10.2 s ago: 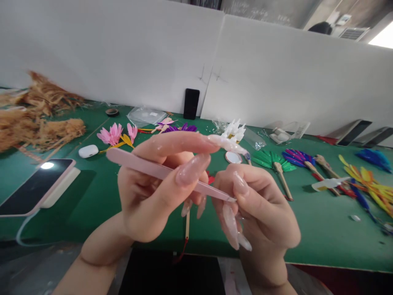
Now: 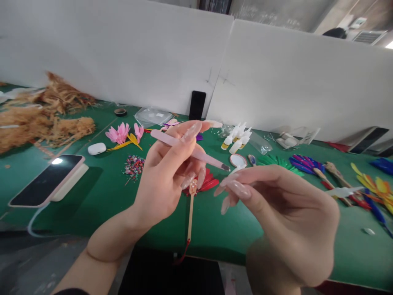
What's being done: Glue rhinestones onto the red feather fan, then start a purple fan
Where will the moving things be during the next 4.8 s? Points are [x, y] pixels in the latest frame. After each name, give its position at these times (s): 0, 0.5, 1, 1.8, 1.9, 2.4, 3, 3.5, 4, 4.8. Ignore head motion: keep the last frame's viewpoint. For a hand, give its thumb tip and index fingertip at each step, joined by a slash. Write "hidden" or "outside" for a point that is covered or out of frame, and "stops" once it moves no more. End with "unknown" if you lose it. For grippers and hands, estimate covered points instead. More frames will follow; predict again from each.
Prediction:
pink tweezers: [190, 150] [176, 161] [99, 193] [90, 188] [89, 187] [88, 186] [86, 185] [90, 185] [85, 187] [86, 186]
left hand: [196, 128]/[214, 132] [184, 140]/[211, 133] [101, 179]/[114, 171] [91, 177]/[102, 174] [90, 176]/[101, 175] [87, 176]/[98, 174] [84, 173]/[98, 183] [89, 174]/[105, 184] [86, 176]/[99, 183] [85, 175]/[101, 183]
right hand: [230, 185]/[233, 184] [227, 188]/[226, 188] [139, 190]/[144, 192] [124, 182]/[126, 190] [123, 180]/[128, 188] [129, 177]/[131, 183] [124, 177]/[128, 187] [124, 179]/[125, 190] [126, 172]/[129, 182] [123, 177]/[124, 185]

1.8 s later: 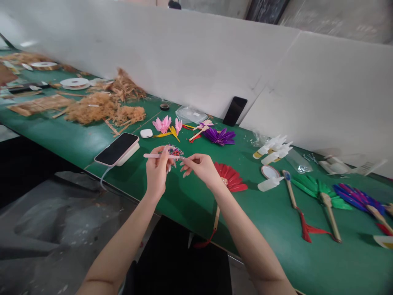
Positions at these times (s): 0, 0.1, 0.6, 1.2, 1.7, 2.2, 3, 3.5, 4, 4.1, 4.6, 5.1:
pink tweezers: [163, 157] [163, 156] [160, 155] [162, 153] [166, 154] [160, 155] [161, 155] [162, 153] [166, 153] [169, 154] [179, 158] [181, 158]
left hand: [168, 148]/[170, 149] [167, 147]/[169, 149] [163, 147]/[166, 148] [165, 144]/[168, 155] [170, 145]/[173, 157] [163, 147]/[166, 155] [164, 146]/[168, 155] [165, 145]/[168, 154] [169, 142]/[171, 159] [173, 143]/[174, 161] [185, 147]/[186, 163] [190, 148]/[188, 164]
right hand: [183, 159]/[184, 165] [183, 158]/[185, 164] [183, 157]/[185, 162] [184, 156]/[185, 163] [184, 156]/[186, 165] [183, 152]/[185, 161] [181, 155]/[181, 162] [181, 154]/[184, 162] [186, 163]/[184, 166] [188, 166]/[185, 170] [200, 173]/[193, 176] [202, 174]/[196, 176]

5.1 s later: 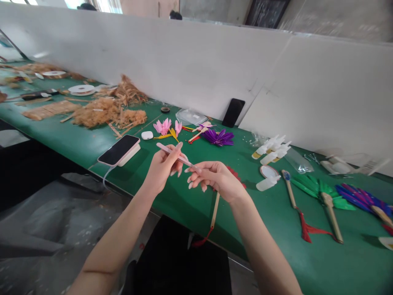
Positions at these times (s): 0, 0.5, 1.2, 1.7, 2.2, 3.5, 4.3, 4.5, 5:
pink tweezers: [175, 155] [178, 154] [179, 153] [178, 164] [187, 163] [198, 166] [206, 162] [213, 170] [203, 164]
left hand: [183, 146]/[181, 161] [190, 150]/[186, 164] [191, 148]/[186, 162] [194, 164]/[200, 163] [204, 165]/[203, 170] [211, 168]/[196, 183] [226, 161]/[210, 182] [229, 167]/[216, 187] [219, 159]/[210, 181]
right hand: [194, 169]/[189, 172] [191, 173]/[188, 178] [197, 173]/[192, 178] [210, 178]/[205, 189] [201, 166]/[204, 178] [205, 180]/[210, 188] [225, 180]/[232, 189] [226, 181]/[232, 189] [229, 178]/[234, 189]

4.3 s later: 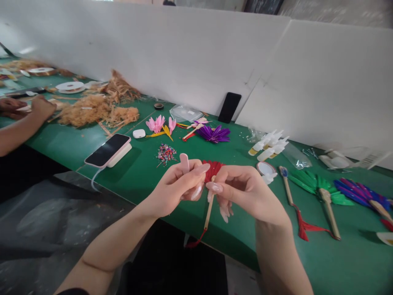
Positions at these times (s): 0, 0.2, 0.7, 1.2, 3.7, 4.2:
pink tweezers: [186, 167] [195, 175] [184, 168] [197, 173] hidden hidden
left hand: [207, 166]/[191, 189] [212, 172]/[199, 195] [202, 163]/[193, 187] [210, 169]/[201, 189] unknown
right hand: [208, 187]/[217, 196] [208, 188]/[217, 197] [212, 184]/[219, 196] [209, 183]/[216, 192] [322, 142]/[311, 184] [318, 151]/[306, 188]

